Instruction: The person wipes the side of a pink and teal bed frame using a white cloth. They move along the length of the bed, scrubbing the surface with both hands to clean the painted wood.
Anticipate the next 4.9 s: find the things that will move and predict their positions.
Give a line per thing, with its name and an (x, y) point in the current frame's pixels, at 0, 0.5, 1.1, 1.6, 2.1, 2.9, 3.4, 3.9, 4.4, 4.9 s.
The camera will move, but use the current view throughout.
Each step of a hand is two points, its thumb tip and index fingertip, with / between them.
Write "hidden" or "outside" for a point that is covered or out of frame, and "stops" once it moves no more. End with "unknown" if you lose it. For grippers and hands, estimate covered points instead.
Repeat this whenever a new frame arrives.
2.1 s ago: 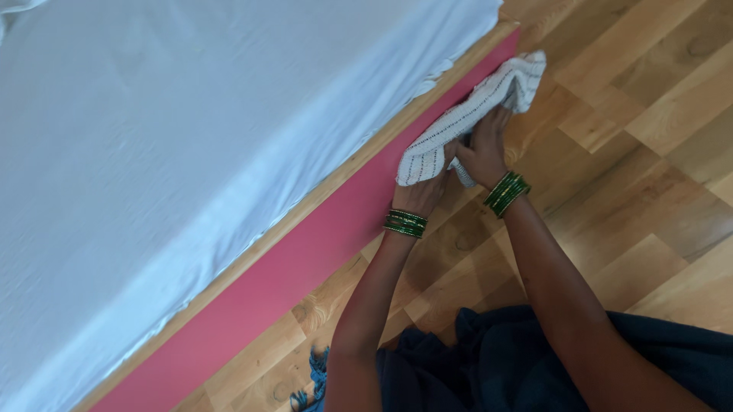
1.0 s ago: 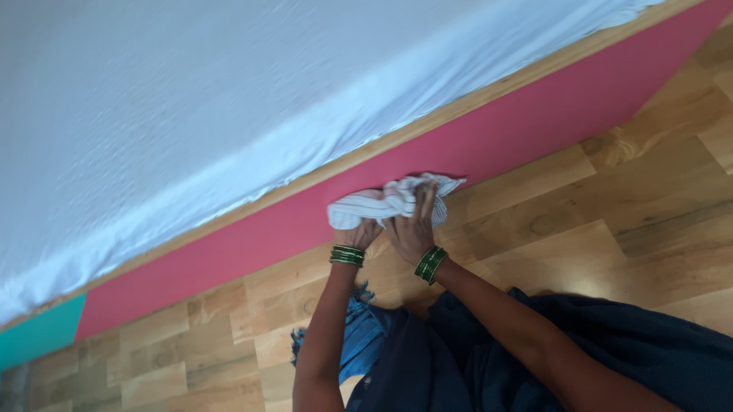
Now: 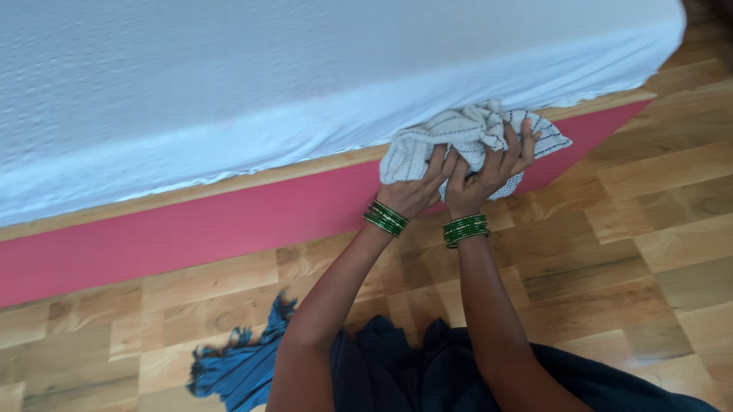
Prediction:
white striped cloth: (470, 140) (355, 166) (448, 141) (475, 131) (420, 141) (523, 120) (416, 149) (497, 131) (518, 121) (435, 138)
left hand: (437, 177)/(454, 146) (339, 192)/(336, 167) (436, 175)/(434, 149) (447, 163)/(455, 138) (409, 168)/(403, 147) (491, 162)/(504, 129) (398, 176)/(396, 155) (477, 168)/(481, 141) (489, 163)/(503, 130) (415, 171)/(416, 144)
right hand: (472, 151)/(480, 138) (343, 173)/(350, 171) (449, 154)/(451, 139) (469, 144)/(475, 134) (419, 155)/(422, 152) (520, 136)/(526, 121) (412, 163)/(413, 161) (496, 144)/(504, 125) (523, 133)/(528, 119) (435, 156)/(441, 140)

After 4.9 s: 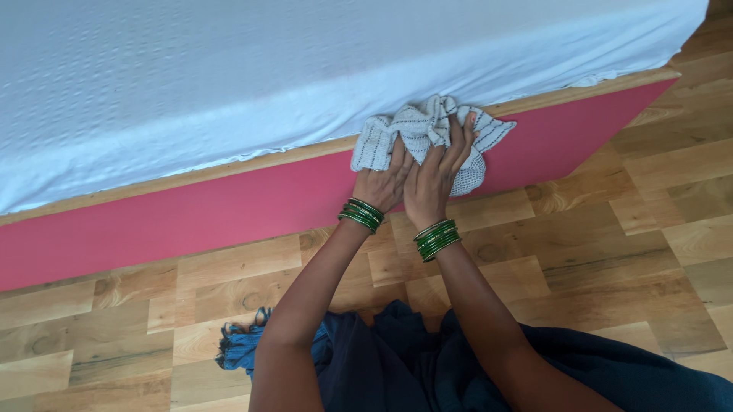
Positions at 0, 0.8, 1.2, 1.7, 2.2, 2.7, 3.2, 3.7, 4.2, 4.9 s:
white striped cloth: (426, 136) (533, 119) (483, 127) (446, 136) (535, 116) (470, 131) (503, 125) (535, 130) (550, 103) (556, 108)
left hand: (408, 169)/(410, 142) (506, 159)/(518, 126) (456, 169)/(462, 136) (428, 162)/(433, 139) (513, 154)/(522, 123) (446, 164)/(454, 142) (472, 173)/(494, 134) (517, 148)/(535, 101) (541, 113)/(546, 90) (535, 126)/(568, 81)
right hand: (424, 152)/(430, 137) (537, 125)/(544, 111) (480, 140)/(494, 120) (446, 147)/(451, 138) (536, 123)/(551, 105) (465, 139)/(484, 117) (498, 141)/(551, 120) (547, 140)/(592, 100) (573, 96)/(603, 68) (577, 119)/(595, 73)

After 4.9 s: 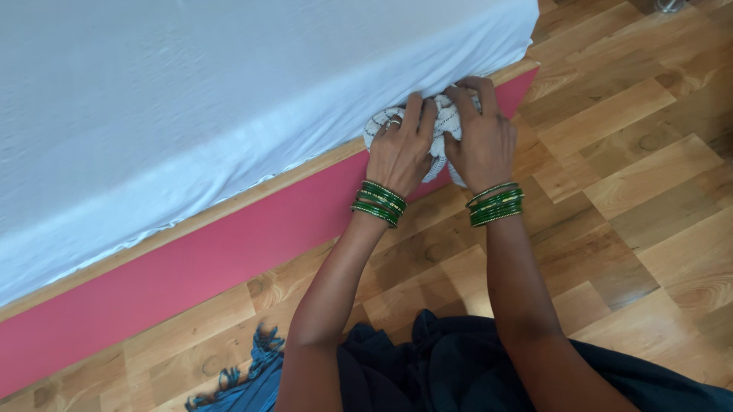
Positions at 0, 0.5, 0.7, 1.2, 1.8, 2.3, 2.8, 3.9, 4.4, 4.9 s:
white striped cloth: (426, 128) (431, 133) (411, 126) (353, 173) (249, 210) (249, 203) (346, 163) (271, 212) (229, 218) (230, 235)
left hand: (416, 147)/(428, 102) (426, 145)/(434, 114) (425, 131)/(429, 110) (364, 167)/(365, 135) (263, 202)/(249, 181) (267, 199)/(256, 169) (358, 160)/(355, 134) (283, 211)/(269, 176) (252, 208)/(244, 198) (241, 231)/(230, 194)
right hand: (449, 135)/(448, 92) (448, 132)/(457, 87) (434, 107)/(450, 82) (367, 160)/(374, 125) (281, 210)/(263, 172) (280, 198)/(269, 166) (370, 158)/(362, 128) (296, 208)/(279, 173) (261, 211)/(257, 188) (252, 228)/(230, 196)

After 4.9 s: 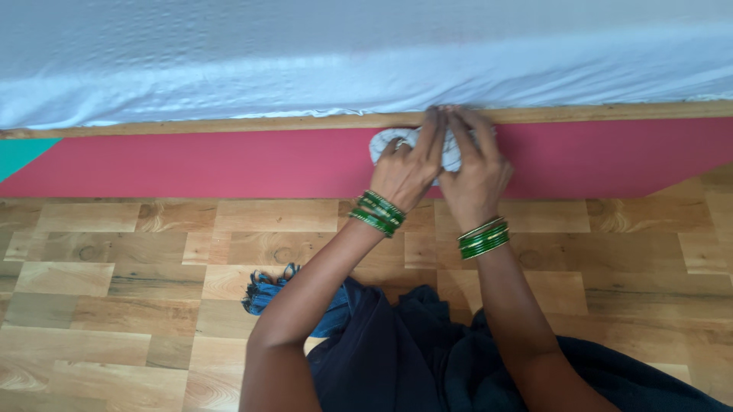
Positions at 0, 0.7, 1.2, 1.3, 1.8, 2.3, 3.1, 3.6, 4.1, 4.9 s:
white striped cloth: (417, 147) (353, 149) (306, 135) (310, 131) (372, 135) (366, 137) (302, 133) (353, 157) (358, 140) (469, 132)
left hand: (421, 148)/(434, 109) (345, 158)/(349, 111) (321, 153)/(320, 115) (325, 152)/(325, 112) (378, 153)/(370, 105) (351, 149)/(359, 99) (311, 143)/(315, 113) (334, 173)/(331, 132) (370, 164)/(373, 134) (449, 162)/(451, 126)
right hand: (440, 148)/(448, 109) (380, 166)/(375, 113) (328, 132)/(331, 113) (332, 129)/(337, 114) (389, 150)/(388, 106) (393, 142)/(388, 98) (316, 136)/(326, 109) (371, 167)/(387, 150) (379, 150)/(392, 129) (470, 136)/(511, 121)

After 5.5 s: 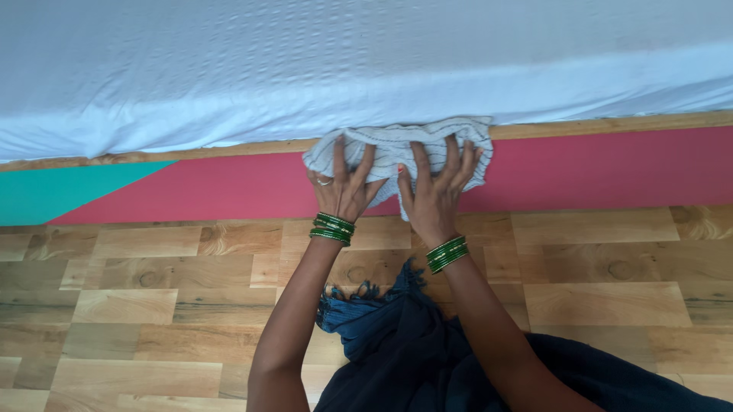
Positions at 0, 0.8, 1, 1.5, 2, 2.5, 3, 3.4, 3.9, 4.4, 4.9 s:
white striped cloth: (399, 154) (549, 158) (547, 169) (423, 191) (381, 182) (504, 152) (446, 158) (396, 166) (512, 152) (504, 179) (431, 171)
left hand: (387, 178)/(372, 145) (528, 178)/(559, 153) (523, 199)/(528, 194) (415, 207)/(419, 205) (383, 200)/(393, 174) (488, 172)/(520, 143) (438, 186)/(441, 153) (396, 195)/(385, 166) (495, 186)/(513, 148) (485, 192)/(514, 172) (423, 192)/(428, 166)
right hand: (401, 168)/(417, 142) (544, 162)/(613, 155) (546, 173)/(604, 177) (444, 195)/(464, 193) (377, 204)/(408, 184) (512, 159)/(555, 147) (442, 170)/(464, 152) (398, 188)/(404, 168) (498, 175)/(535, 144) (500, 188)/(558, 178) (423, 186)/(456, 162)

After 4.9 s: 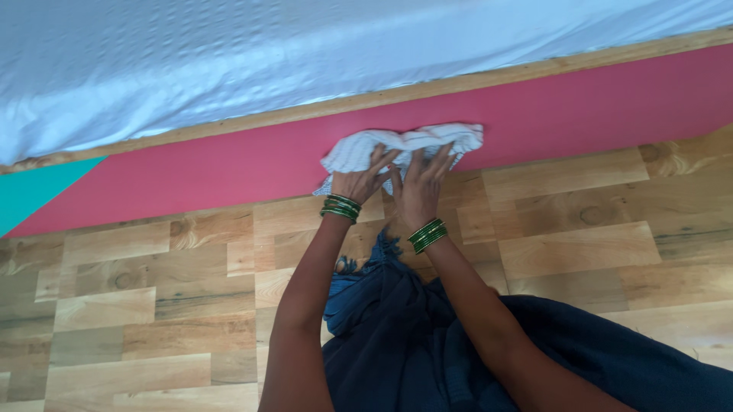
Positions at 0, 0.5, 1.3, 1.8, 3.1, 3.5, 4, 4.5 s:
white striped cloth: (399, 149) (394, 131) (492, 136) (443, 146) (432, 137) (462, 132) (426, 168) (470, 120)
left hand: (394, 171)/(396, 144) (394, 158)/(387, 132) (467, 160)/(497, 131) (408, 169)/(420, 151) (416, 162)/(413, 137) (427, 156)/(440, 133) (396, 187)/(406, 166) (434, 150)/(445, 126)
right hand: (392, 165)/(422, 137) (394, 153)/(403, 126) (473, 160)/(540, 128) (417, 163)/(479, 142) (418, 152)/(444, 131) (435, 149)/(454, 156) (411, 184)/(431, 166) (446, 137)/(478, 119)

